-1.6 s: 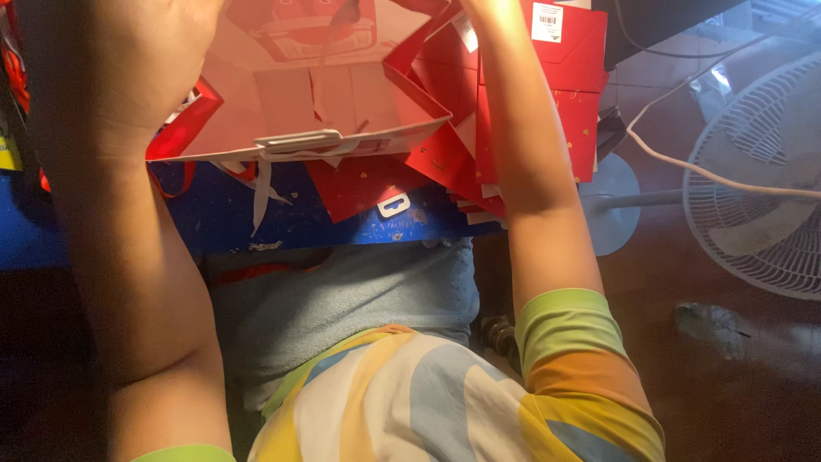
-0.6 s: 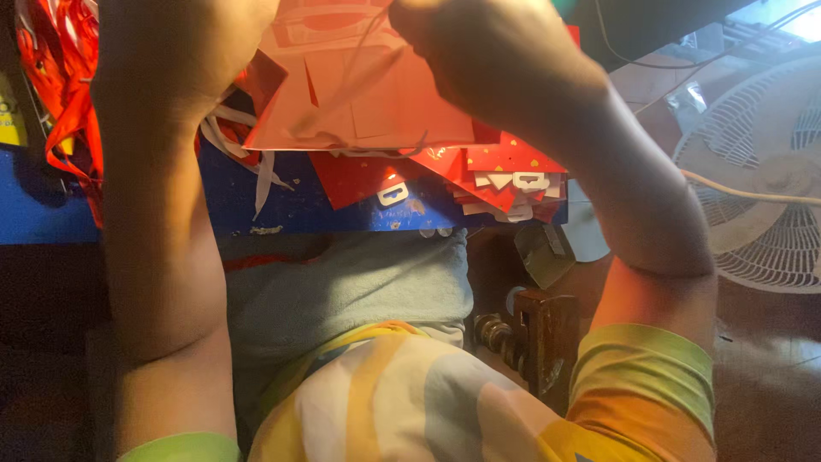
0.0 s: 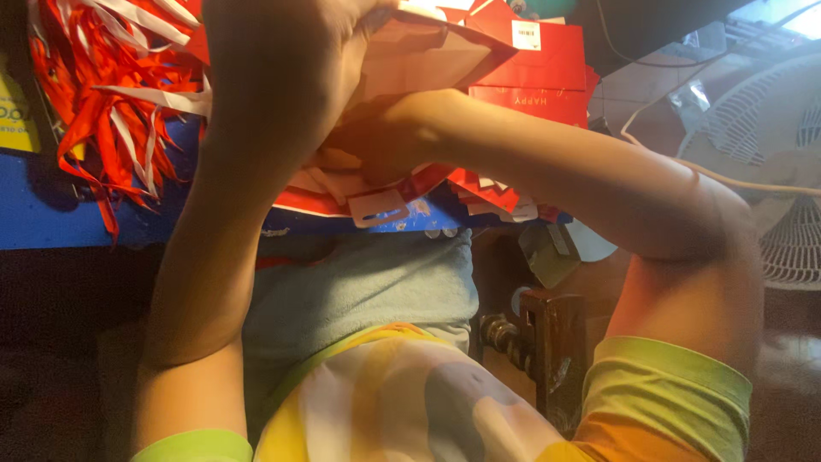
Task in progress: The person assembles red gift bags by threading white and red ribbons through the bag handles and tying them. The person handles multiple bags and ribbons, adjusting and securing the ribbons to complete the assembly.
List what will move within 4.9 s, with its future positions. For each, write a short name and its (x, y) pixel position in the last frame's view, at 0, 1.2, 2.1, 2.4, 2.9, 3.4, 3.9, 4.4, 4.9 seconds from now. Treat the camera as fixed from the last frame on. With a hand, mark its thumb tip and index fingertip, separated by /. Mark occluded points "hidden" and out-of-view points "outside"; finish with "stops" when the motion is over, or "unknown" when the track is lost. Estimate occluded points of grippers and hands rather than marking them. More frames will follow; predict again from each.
white and red gift bag with suitcase print: (391, 96) (333, 98) (345, 110) (373, 96) (384, 112) (391, 119) (354, 103) (323, 107) (336, 128)
left hand: (353, 30)/(332, 43) (309, 8)/(273, 14) (254, 87)/(269, 34) (347, 111)/(372, 70) (265, 95)/(304, 43) (270, 115)/(314, 69) (227, 106)/(256, 64) (125, 112)/(194, 48) (223, 49)/outside
right hand: (369, 179)/(303, 157) (350, 52)/(336, 32) (427, 118)/(422, 109) (348, 110)/(332, 96) (330, 107)/(301, 80) (327, 135)/(283, 98) (382, 184)/(365, 152) (447, 70)/(427, 33) (435, 46)/(428, 3)

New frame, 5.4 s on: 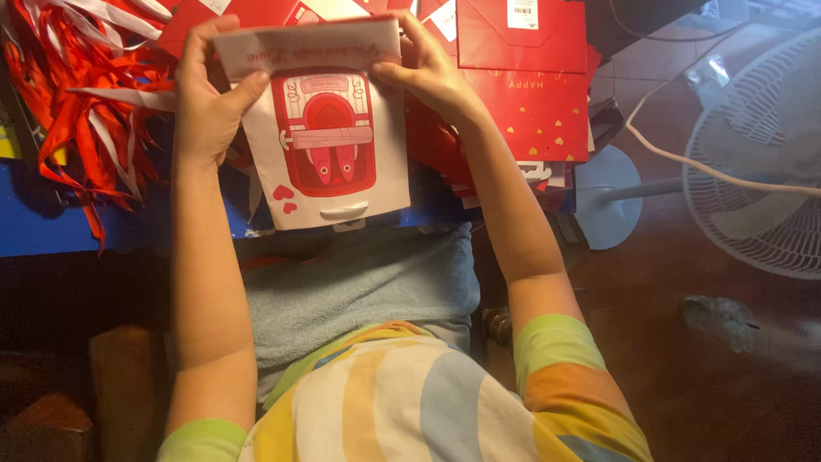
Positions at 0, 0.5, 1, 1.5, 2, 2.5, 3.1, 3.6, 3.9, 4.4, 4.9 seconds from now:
white and red gift bag with suitcase print: (321, 126) (320, 115) (327, 119) (326, 123) (324, 122) (324, 122) (324, 126) (345, 128) (360, 136) (356, 99) (314, 59)
left hand: (289, 54)/outside (279, 45)/outside (309, 96)/(294, 44) (364, 180)/(313, 96) (356, 214)/(332, 139) (346, 217)/(339, 164) (311, 210)/(338, 174) (368, 227)/(361, 186) (403, 246)/(392, 191) (395, 205)/(387, 163) (379, 190)/(374, 159)
right hand: (356, 62)/outside (360, 74)/(349, 14) (333, 81)/(353, 26) (325, 105)/(352, 35) (336, 100)/(354, 39) (393, 189)/(396, 149) (412, 181)/(418, 143) (413, 183)/(425, 131) (447, 186)/(445, 147) (425, 169)/(424, 160) (345, 33)/(341, 6)

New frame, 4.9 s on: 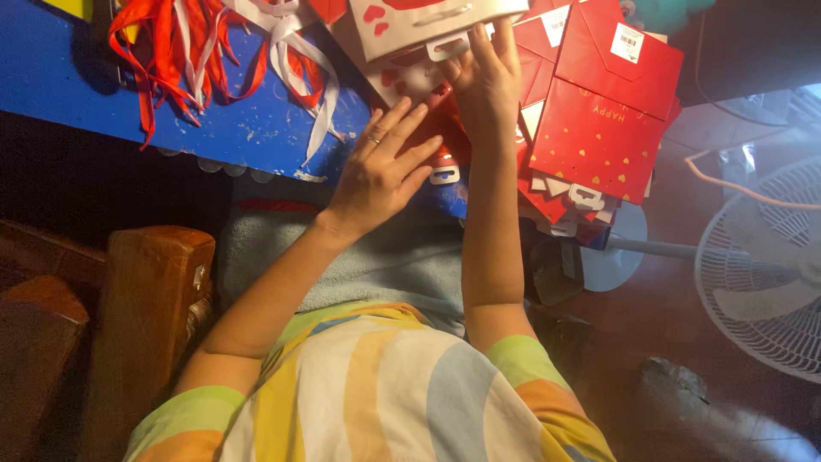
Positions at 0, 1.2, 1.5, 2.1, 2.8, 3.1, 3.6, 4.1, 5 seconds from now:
red gift bag with gold hearts and HAPPY lettering: (605, 105) (605, 105) (605, 105) (605, 105) (605, 105) (605, 105) (605, 105) (598, 148) (616, 134)
red ribbon: (308, 80) (308, 80) (308, 80) (313, 118) (470, 134) (492, 153) (533, 213) (509, 229) (484, 185)
left hand: (431, 171)/(439, 138) (309, 127)/(294, 125) (316, 118)/(290, 77) (321, 124)/(313, 86) (390, 161)/(389, 87) (477, 157)/(485, 143) (525, 187)/(534, 187) (522, 177)/(551, 144) (526, 106)/(558, 97)
right hand: (464, 3)/outside (364, 153)/(358, 134) (332, 127)/(332, 110) (322, 125)/(328, 115) (484, 166)/(490, 143) (493, 195)/(489, 170) (527, 200)/(541, 189) (558, 219)/(561, 205) (581, 174)/(593, 164)

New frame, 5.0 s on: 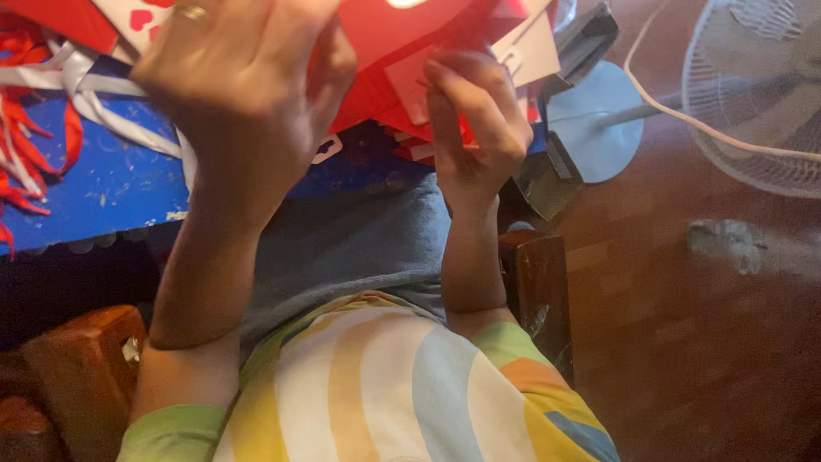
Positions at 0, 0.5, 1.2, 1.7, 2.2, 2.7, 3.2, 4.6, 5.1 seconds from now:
red gift bag with gold hearts and HAPPY lettering: (391, 38) (229, 92) (250, 103) (254, 107) (252, 107) (267, 106) (270, 106) (281, 117) (276, 119)
red ribbon: (356, 148) (321, 127) (425, 179) (429, 182) (431, 182) (431, 182) (425, 181) (297, 143) (273, 149)
left hand: (302, 50)/(313, 25) (208, 149)/(209, 134) (288, 143)/(288, 132) (290, 151)/(290, 128) (300, 162)/(292, 132) (300, 147)/(301, 132) (312, 138)/(302, 134) (294, 142)/(269, 123) (294, 148)/(262, 128)
right hand: (439, 91)/(442, 74) (335, 138)/(320, 118) (318, 142)/(314, 133) (316, 147)/(317, 141) (320, 144)/(323, 140) (329, 148)/(325, 129) (331, 157)/(328, 131) (332, 138)/(330, 135) (333, 162)/(322, 143)

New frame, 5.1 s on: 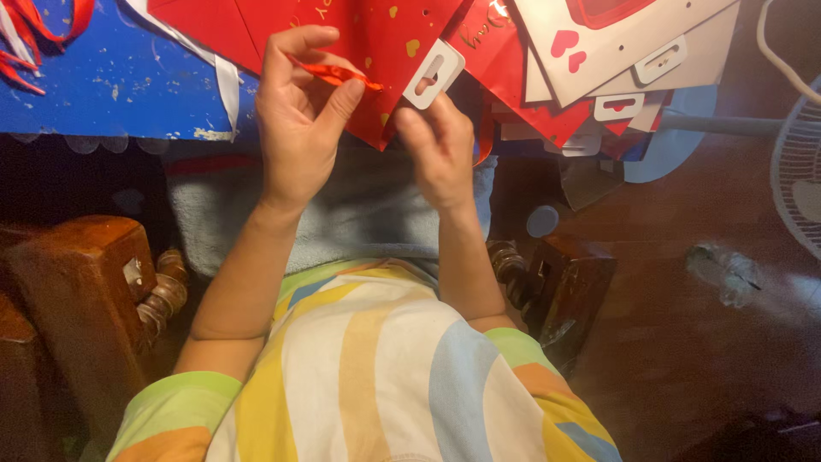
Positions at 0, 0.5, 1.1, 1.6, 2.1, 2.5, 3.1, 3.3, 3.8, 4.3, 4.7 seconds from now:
red gift bag with gold hearts and HAPPY lettering: (353, 38) (358, 38) (343, 35) (349, 34) (325, 62) (301, 51) (295, 53) (299, 51) (282, 50) (274, 50) (283, 50)
red ribbon: (336, 74) (338, 78) (352, 77) (359, 76) (334, 104) (301, 73) (309, 66) (305, 71) (304, 56) (303, 53) (285, 52)
left hand: (363, 81)/(331, 43) (356, 77)/(328, 50) (338, 61)/(335, 46) (334, 55)/(340, 36) (295, 90)/(292, 73) (220, 30)/(234, 23) (245, 24)/(266, 19) (251, 38)/(286, 21) (344, 97)/(325, 86) (338, 86)/(326, 75) (310, 62)/(302, 57)
right hand: (404, 110)/(394, 81) (402, 101)/(389, 100) (395, 105)/(399, 89) (389, 127)/(418, 53) (390, 113)/(386, 96) (391, 123)/(380, 99) (410, 127)/(401, 104) (395, 116)/(388, 99) (362, 107)/(360, 94) (363, 114)/(367, 79) (355, 105)/(360, 93)

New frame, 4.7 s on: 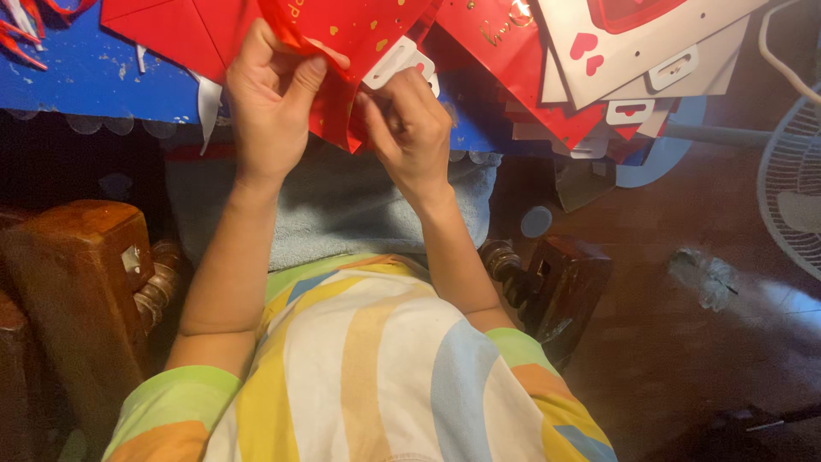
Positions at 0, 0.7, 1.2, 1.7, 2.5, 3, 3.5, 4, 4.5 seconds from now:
red gift bag with gold hearts and HAPPY lettering: (295, 36) (294, 35) (288, 37) (282, 37) (274, 38) (275, 39) (275, 41) (287, 32) (266, 36)
red ribbon: (298, 38) (307, 57) (313, 93) (301, 107) (260, 140) (254, 176) (244, 175) (313, 165) (343, 145)
left hand: (323, 50)/(315, 44) (250, 23)/(272, 16) (198, 24)/(244, 28) (195, 66)/(242, 66) (46, 208)/(80, 187) (13, 398)/(57, 361) outside/(22, 375) (277, 85)/(267, 84) (367, 27)/(358, 27)
right hand: (365, 97)/(371, 85) (376, 79)/(378, 64) (379, 77)/(379, 63) (377, 81)/(377, 71) (378, 81)/(376, 75) (378, 83)/(377, 69) (379, 84)/(380, 69) (380, 80)/(396, 31) (379, 93)/(399, 33)

